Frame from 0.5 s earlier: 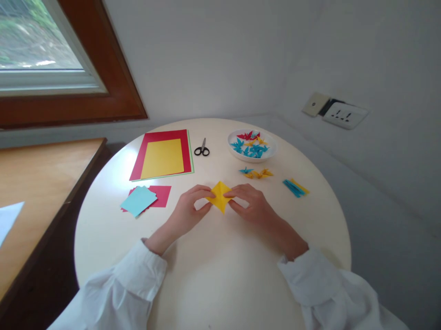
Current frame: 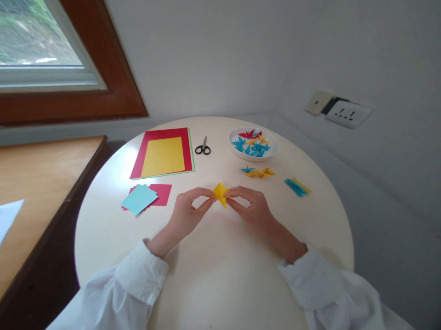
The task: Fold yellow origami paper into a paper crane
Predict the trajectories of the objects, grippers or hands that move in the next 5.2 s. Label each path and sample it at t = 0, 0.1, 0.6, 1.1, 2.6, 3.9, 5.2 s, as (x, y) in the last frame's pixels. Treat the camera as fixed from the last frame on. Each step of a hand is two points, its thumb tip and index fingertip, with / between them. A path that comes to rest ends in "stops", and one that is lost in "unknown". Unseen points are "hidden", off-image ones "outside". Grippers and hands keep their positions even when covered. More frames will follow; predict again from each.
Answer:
left hand: (214, 199)/(214, 196) (214, 198)/(214, 197) (215, 199)/(211, 196) (213, 198)/(208, 189) (218, 198)/(214, 201) (213, 196)/(213, 196) (215, 197)/(210, 195)
right hand: (226, 199)/(222, 198) (226, 199)/(222, 197) (222, 199)/(227, 188) (224, 195)/(225, 187) (223, 199)/(222, 194) (223, 199)/(223, 199) (221, 198)/(222, 198)

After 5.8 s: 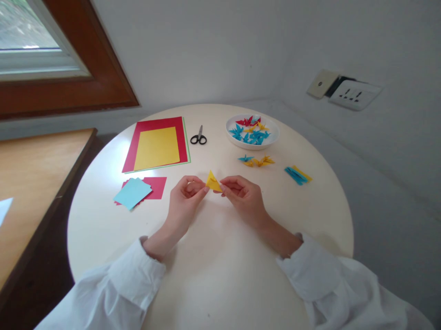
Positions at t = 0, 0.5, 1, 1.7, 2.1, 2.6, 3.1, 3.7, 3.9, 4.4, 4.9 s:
yellow folded origami paper: (213, 182) (213, 183) (212, 182) (215, 184) (217, 187) (216, 187) (217, 187) (217, 188) (218, 189) (219, 195) (219, 195)
left hand: (211, 188)/(201, 184) (211, 187)/(199, 183) (211, 188)/(199, 184) (213, 192)/(203, 188) (209, 194)/(204, 191) (208, 197)/(207, 195) (210, 198)/(213, 196) (209, 198)/(214, 196) (208, 198)/(212, 196) (212, 197)/(211, 195) (214, 195)/(210, 194)
right hand: (219, 186)/(221, 185) (218, 189)/(221, 185) (216, 190)/(224, 186) (218, 189)/(228, 184) (217, 194)/(213, 189) (218, 194)/(212, 197) (218, 191)/(214, 195) (214, 195)/(215, 196) (213, 195)/(214, 195) (216, 191)/(218, 192) (217, 190)/(219, 183)

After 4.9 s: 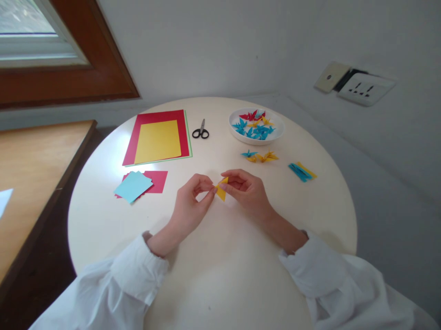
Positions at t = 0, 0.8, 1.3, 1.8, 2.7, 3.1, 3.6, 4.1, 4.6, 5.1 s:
yellow folded origami paper: (222, 190) (221, 189) (219, 186) (218, 185) (218, 186) (218, 186) (218, 185) (207, 178) (201, 183) (207, 185)
left hand: (217, 189)/(212, 188) (220, 187)/(217, 192) (217, 185)/(215, 190) (218, 185)/(215, 191) (222, 187)/(216, 193) (222, 188)/(215, 195) (220, 188)/(216, 193) (204, 177)/(205, 176) (203, 176)/(200, 180) (207, 176)/(208, 183)
right hand: (219, 185)/(222, 178) (219, 186)/(222, 173) (218, 187)/(220, 175) (217, 187)/(218, 175) (218, 188)/(220, 170) (218, 189)/(220, 171) (219, 186)/(221, 169) (227, 176)/(230, 163) (228, 178)/(229, 164) (227, 179)/(227, 168)

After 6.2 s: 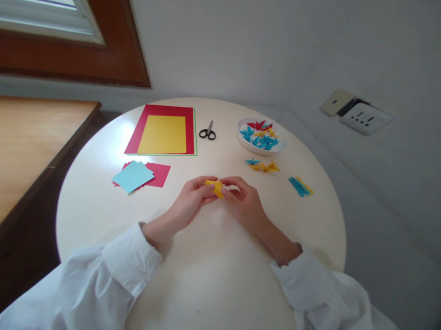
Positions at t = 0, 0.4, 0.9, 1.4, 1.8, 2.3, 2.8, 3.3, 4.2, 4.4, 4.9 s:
yellow folded origami paper: (216, 188) (216, 186) (216, 187) (216, 188) (219, 188) (221, 188) (224, 189) stops
left hand: (218, 187)/(220, 180) (220, 189)/(221, 179) (221, 192)/(221, 182) (218, 195)/(223, 186) (217, 191)/(218, 192) (216, 191)/(220, 192) (220, 190)/(219, 193) (222, 190)/(218, 193) (221, 189)/(214, 189) stops
right hand: (220, 189)/(219, 183) (220, 191)/(219, 184) (222, 189)/(219, 186) (223, 186)/(220, 189) (223, 187)/(220, 189) (221, 190)/(219, 190) (226, 187)/(224, 189) stops

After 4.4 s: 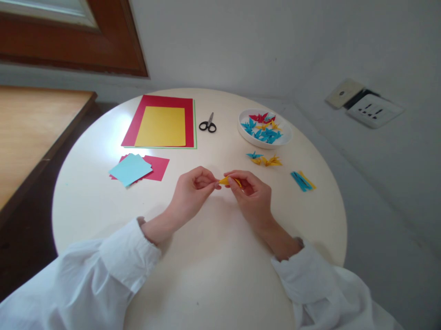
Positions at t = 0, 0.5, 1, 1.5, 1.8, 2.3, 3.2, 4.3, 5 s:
yellow folded origami paper: (227, 182) (226, 184) (226, 184) (225, 184) (225, 184) (225, 185) (223, 181) (216, 183) (213, 182)

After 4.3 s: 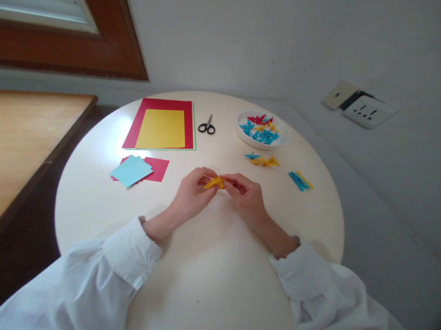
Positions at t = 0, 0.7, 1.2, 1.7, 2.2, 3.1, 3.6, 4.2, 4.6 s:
right hand: (224, 182)/(218, 179) (224, 184)/(221, 181) (222, 185)/(217, 181) (221, 183)/(223, 182) stops

